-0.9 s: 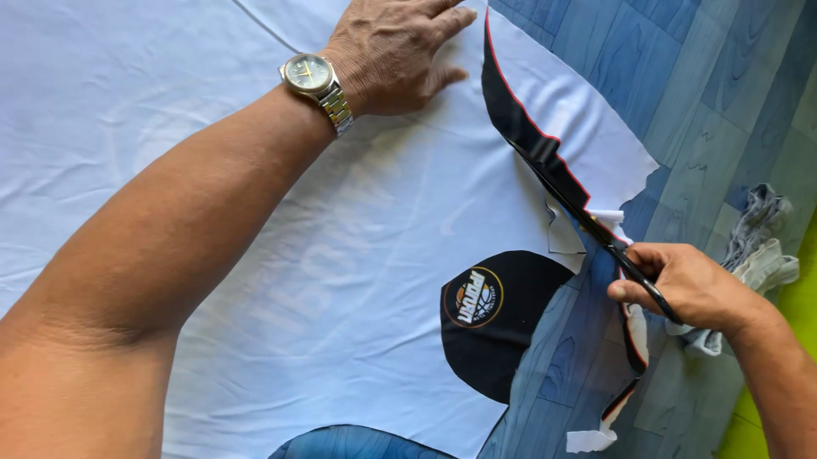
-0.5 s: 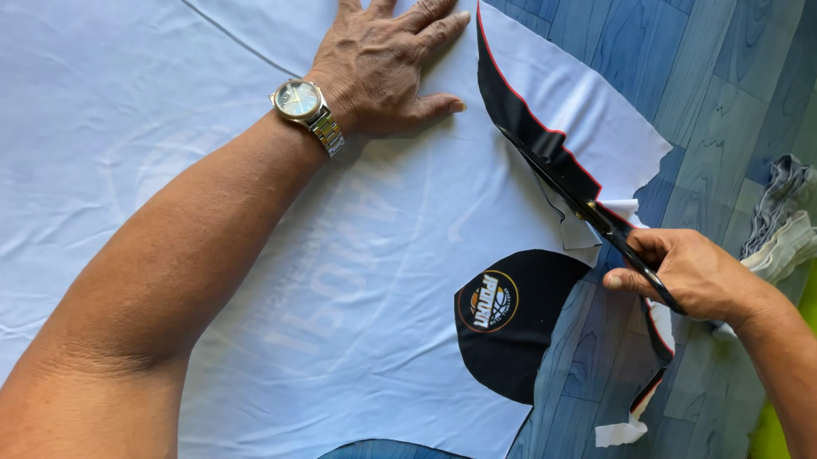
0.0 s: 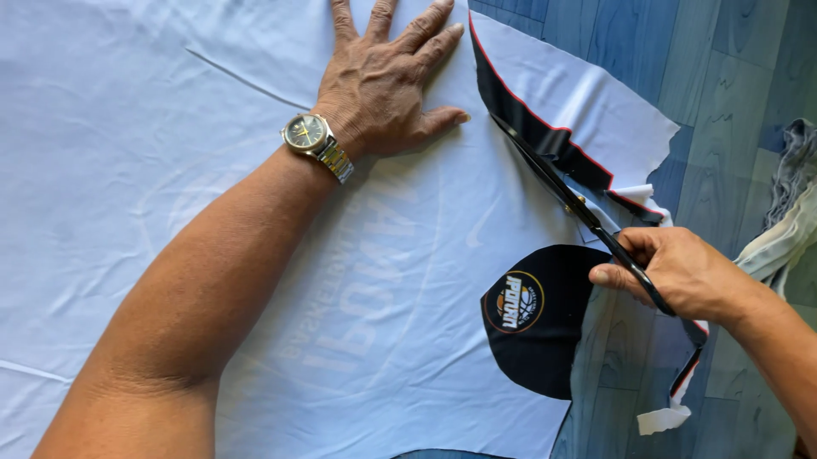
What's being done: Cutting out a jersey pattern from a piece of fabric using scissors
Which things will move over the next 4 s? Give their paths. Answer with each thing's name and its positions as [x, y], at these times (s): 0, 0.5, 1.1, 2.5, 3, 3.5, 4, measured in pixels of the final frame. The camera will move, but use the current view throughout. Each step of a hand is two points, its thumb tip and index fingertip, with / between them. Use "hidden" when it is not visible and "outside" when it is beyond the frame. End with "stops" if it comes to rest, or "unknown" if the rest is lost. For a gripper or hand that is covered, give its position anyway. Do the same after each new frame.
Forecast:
black tailor scissors: [580, 208] [545, 201] [508, 177] [523, 110] [673, 100] [672, 120] [671, 136]
white and black fabric offcut with red trim: [571, 124] [571, 124] [571, 124] [571, 124] [571, 124] [571, 124] [721, 346]
left hand: [467, 118]/[457, 24] [465, 118]/[454, 23] [468, 117]/[451, 12] [469, 117]/[458, 20] [467, 114]/[460, 21] [487, 115]/[478, 31] [483, 119]/[479, 43]
right hand: [589, 273]/[643, 277] [549, 268]/[587, 286] [504, 229]/[533, 275] [525, 145]/[535, 189] [648, 155]/[685, 167] [646, 91]/[648, 68] [686, 416]/[697, 363]

